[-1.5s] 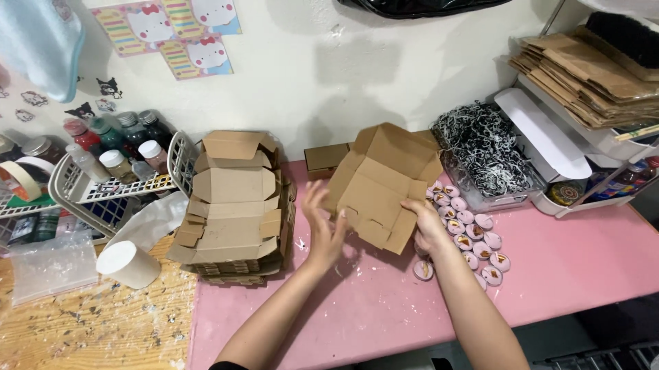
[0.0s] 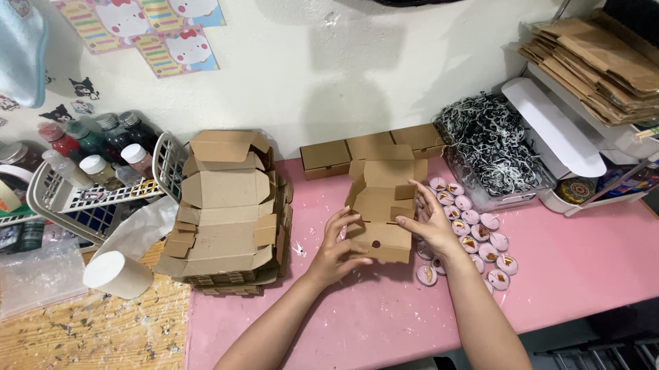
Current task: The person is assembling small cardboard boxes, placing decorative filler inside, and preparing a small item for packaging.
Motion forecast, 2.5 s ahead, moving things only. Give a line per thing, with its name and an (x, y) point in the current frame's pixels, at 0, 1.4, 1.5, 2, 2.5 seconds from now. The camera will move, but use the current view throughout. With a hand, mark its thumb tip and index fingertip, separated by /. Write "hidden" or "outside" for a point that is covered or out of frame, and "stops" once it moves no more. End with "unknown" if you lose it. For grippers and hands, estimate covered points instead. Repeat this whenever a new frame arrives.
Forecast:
brown cardboard box blank: (384, 206) (372, 215) (370, 212) (356, 200) (362, 204)
left hand: (365, 258)/(361, 254) (356, 288)/(345, 206) (365, 282)/(347, 209) (351, 236)/(327, 215) (347, 231)/(339, 209)
right hand: (398, 222)/(409, 181) (394, 230)/(398, 186) (390, 234)/(396, 186) (372, 229)/(387, 186) (382, 223)/(386, 203)

